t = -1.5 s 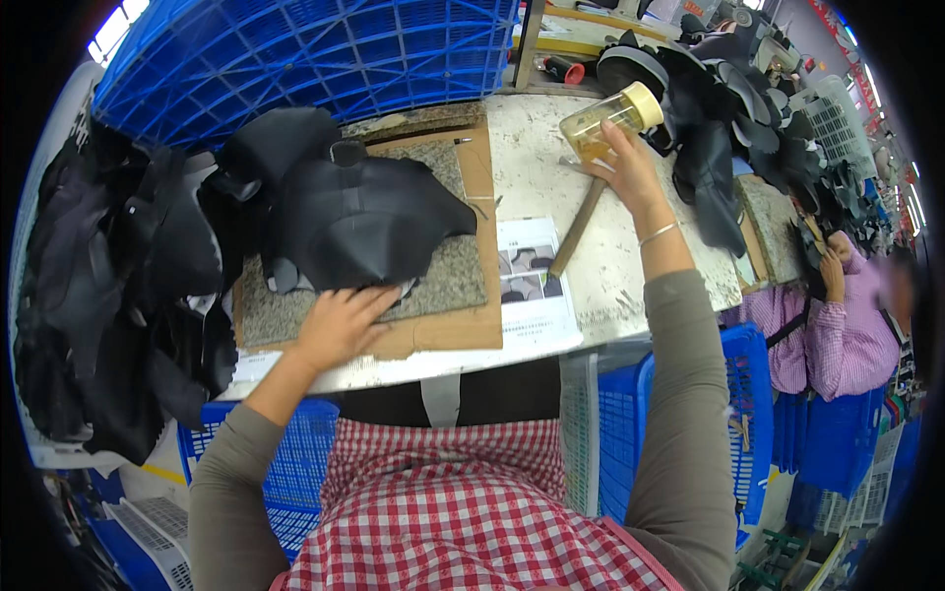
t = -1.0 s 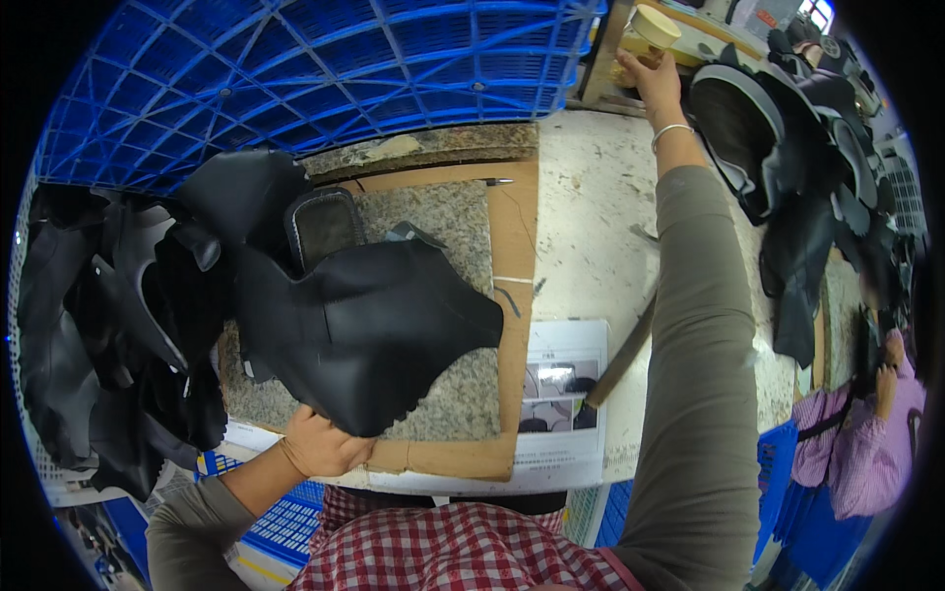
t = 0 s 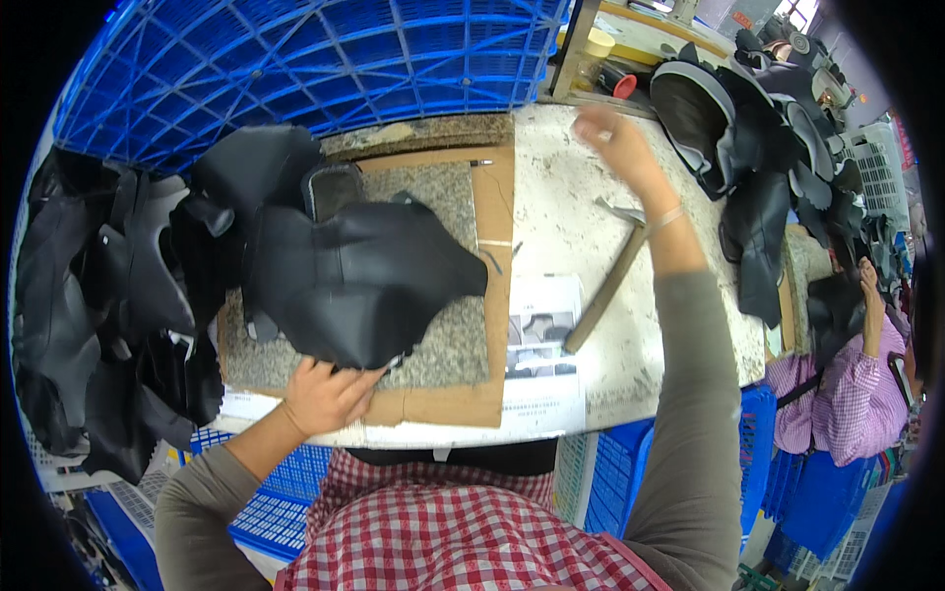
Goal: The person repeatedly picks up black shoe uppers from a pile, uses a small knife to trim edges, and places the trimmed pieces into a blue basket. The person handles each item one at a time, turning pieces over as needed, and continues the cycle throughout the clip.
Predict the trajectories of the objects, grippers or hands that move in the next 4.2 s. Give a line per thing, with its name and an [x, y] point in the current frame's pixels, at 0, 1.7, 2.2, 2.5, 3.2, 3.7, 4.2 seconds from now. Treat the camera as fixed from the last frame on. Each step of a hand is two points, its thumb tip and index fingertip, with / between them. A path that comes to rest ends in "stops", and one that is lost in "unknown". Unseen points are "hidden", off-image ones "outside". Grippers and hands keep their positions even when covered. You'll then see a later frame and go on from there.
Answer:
slim pen-like tool: [478, 163] [494, 146] [508, 396] [481, 326] [472, 331] [623, 297] [582, 363]
black shoe upper with pale lining: [357, 278] [343, 272] [391, 237] [397, 242] [404, 246] [433, 238] [534, 227]
black shoe upper with pale lining: [255, 163] [255, 163] [255, 163] [255, 163] [255, 163] [255, 163] [310, 228]
left hand: [363, 390]/[381, 366] [377, 325]/[382, 300] [443, 262]/[422, 221] [437, 273]/[419, 239] [428, 278]/[418, 257] [425, 390]/[435, 374] [277, 161]/[240, 114]
right hand: [574, 131]/[581, 110] [527, 155]/[526, 150] [443, 340]/[441, 338] [428, 317]/[445, 323] [428, 316]/[446, 324] [603, 230]/[594, 198] [561, 294]/[568, 290]

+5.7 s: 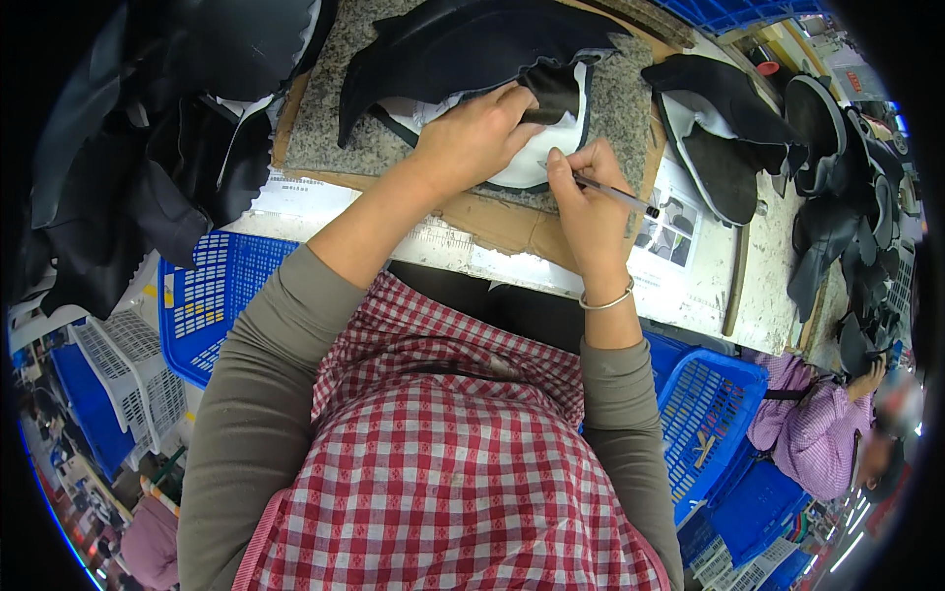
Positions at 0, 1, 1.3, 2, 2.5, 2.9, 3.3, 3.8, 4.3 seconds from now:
slim pen-like tool: [605, 191] [750, 218] [816, 265] [714, 330] [684, 301] [661, 204] [633, 187] [632, 187] [660, 177]
black shoe upper with pale lining: [472, 77] [619, 81] [736, 140] stops
black shoe upper with pale lining: [236, 41] [236, 41] [236, 41] hidden [520, 64] [521, 50] [523, 69] [526, 70] [559, 106]
left hand: [538, 128]/[528, 108] [496, 201]/[508, 181] outside unknown
right hand: [552, 155]/[567, 174] [704, 136]/[695, 131] [829, 244]/[827, 225] [726, 282]/[718, 257] [680, 242]/[680, 224] [606, 155]/[615, 173] [585, 148]/[598, 171] [583, 156]/[592, 175] [627, 120]/[637, 108]

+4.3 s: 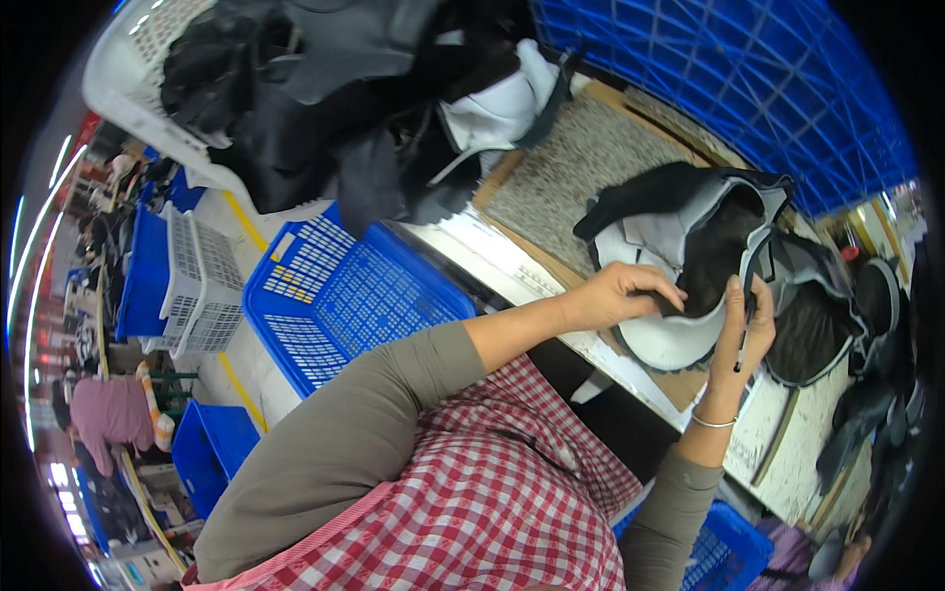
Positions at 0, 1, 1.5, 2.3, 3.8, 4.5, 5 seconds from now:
slim pen-like tool: [744, 328] [729, 351] [724, 344] [708, 291] [690, 418] [663, 234] hidden
black shoe upper with pale lining: [688, 259] [812, 319] stops
black shoe upper with pale lining: [499, 106] [663, 259] [671, 201] [664, 203] [685, 236] stops
black shoe upper with pale lining: hidden hidden hidden hidden [393, 16] [590, 165] [701, 224]
left hand: [651, 311]/[678, 308] [723, 247]/[727, 177] [668, 215]/[662, 203] [676, 206]/[661, 198] outside [533, 145]/[511, 102] [430, 67]/[437, 69]
right hand: [734, 279]/[743, 273] [732, 305]/[750, 283] [702, 288]/[711, 285] [675, 261]/[681, 283] [680, 378]/[678, 359] [635, 188]/[650, 182] [757, 244]/[741, 225]

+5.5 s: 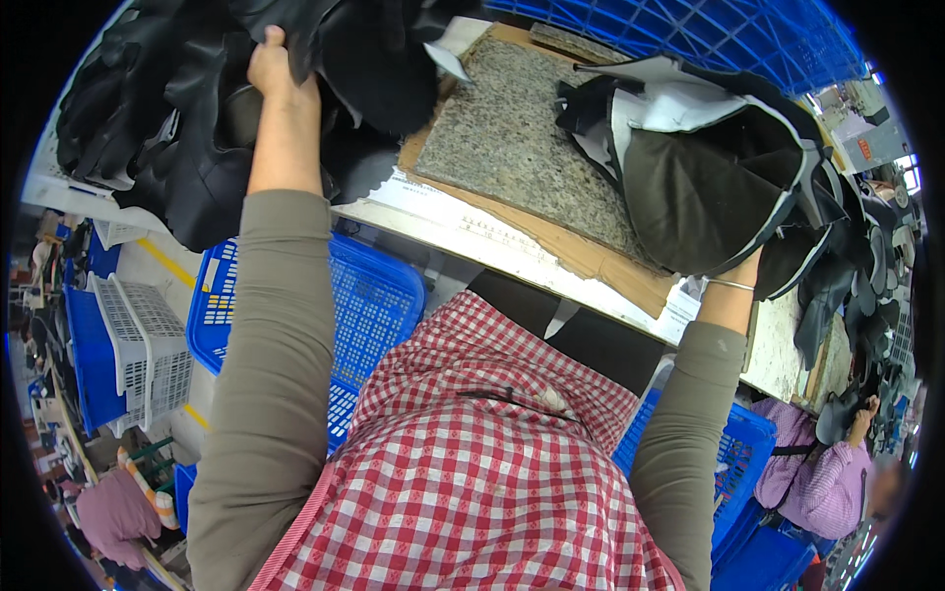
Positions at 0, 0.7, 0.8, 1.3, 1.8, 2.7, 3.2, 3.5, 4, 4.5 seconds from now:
slim pen-like tool: hidden [682, 153] [690, 182] [663, 260] [655, 244] [733, 193] [766, 171] [806, 238] [751, 320] [668, 289]
black shoe upper with pale lining: [588, 118] hidden hidden hidden hidden [633, 130] [710, 169] [802, 175] [807, 161] [807, 161]
black shoe upper with pale lining: [709, 170] [593, 151] [598, 149] [604, 150] [604, 153] [508, 127] [660, 88] [700, 143] [711, 160] [711, 160]
black shoe upper with pale lining: [376, 56] [445, 73] [445, 73] [445, 73] [445, 73] [445, 73] [445, 73] [445, 73] [459, 48] [571, 136]
left hand: [277, 22]/[285, 22] [581, 224]/[597, 185] [595, 223]/[600, 183] [613, 183]/[606, 170] [603, 170]/[609, 161] [433, 96]/[469, 80] [542, 11]/[578, 0] [729, 190]/[718, 181] [427, 83]/[420, 58] [584, 211]/[577, 150]
right hand: [740, 155]/[724, 150] [648, 136]/[642, 129] [675, 155]/[675, 143] [635, 218]/[640, 223] [621, 214]/[632, 231] [661, 134]/[698, 138] [747, 146]/[743, 144] [802, 216]/[795, 210] [758, 267]/[747, 248] [643, 246]/[633, 229]

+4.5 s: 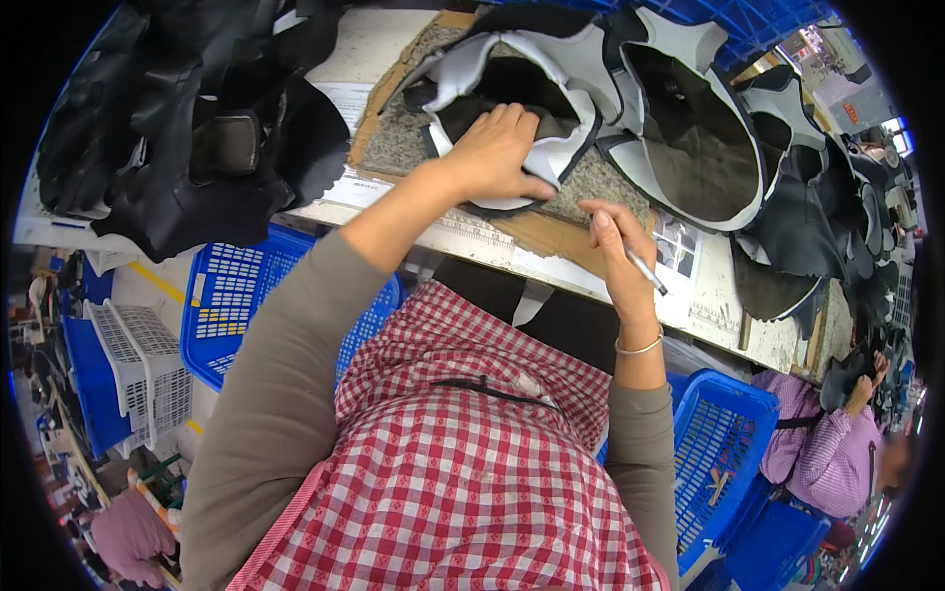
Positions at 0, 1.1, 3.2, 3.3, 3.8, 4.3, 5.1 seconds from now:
slim pen-like tool: [635, 260] [576, 166] [729, 226] [716, 262] [570, 163] [594, 195] [552, 162]
black shoe upper with pale lining: [509, 111] [513, 91] [757, 143] [752, 167] stops
black shoe upper with pale lining: [204, 174] [204, 174] [501, 74] [492, 66] [410, 55] [484, 93] [486, 93]
left hand: [542, 189]/[529, 127] [539, 119]/[531, 108] [534, 42]/[510, 14] [513, 20]/[492, 0] outside [487, 199]/[485, 147] [505, 127]/[501, 113]
right hand: [602, 217]/[592, 200] [533, 148]/[549, 163] [732, 189]/[738, 192] [727, 213]/[727, 214] [498, 142]/[539, 83] [553, 151]/[553, 147] [502, 145]/[521, 159]

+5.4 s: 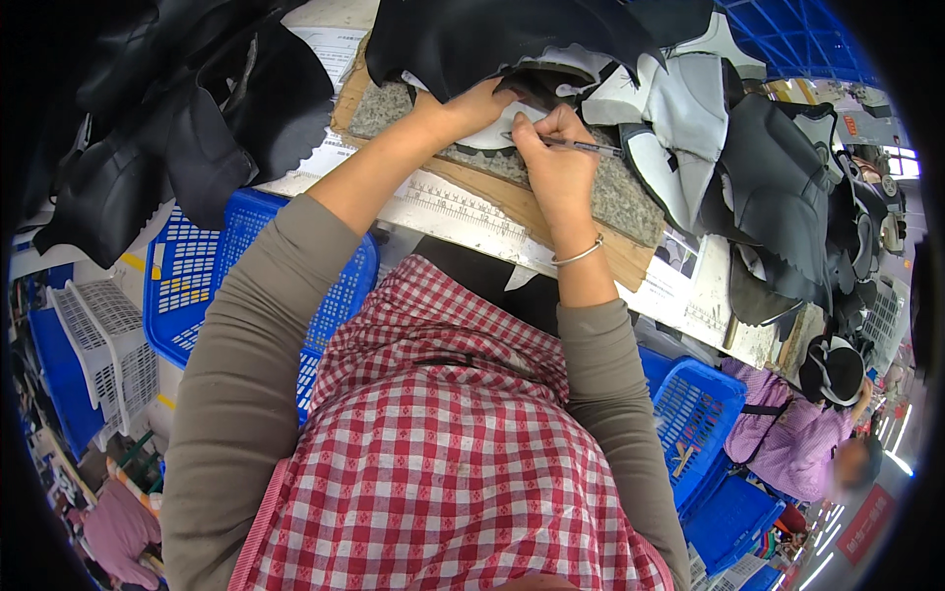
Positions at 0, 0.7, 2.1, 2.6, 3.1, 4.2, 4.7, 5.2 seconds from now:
slim pen-like tool: [570, 143] [707, 284] [582, 384] [551, 354] [501, 354] hidden [542, 146] [538, 145]
black shoe upper with pale lining: [502, 52] outside [788, 155] stops
black shoe upper with pale lining: [244, 118] [244, 118] [244, 118] [244, 118] [236, 131] [525, 56] [491, 43] [494, 52]
left hand: [516, 97]/[507, 73] outside [269, 217]/[251, 210] [192, 125]/[204, 81] [195, 201]/[198, 197] outside [454, 148]/[467, 94] [393, 127]/[413, 99]
right hand: [514, 120]/[532, 138] [716, 250]/[696, 213] [551, 366]/[546, 363] [523, 326]/[500, 339] [472, 335]/[447, 340] [553, 120]/[572, 96] [544, 125]/[542, 120] [543, 132]/[543, 123]

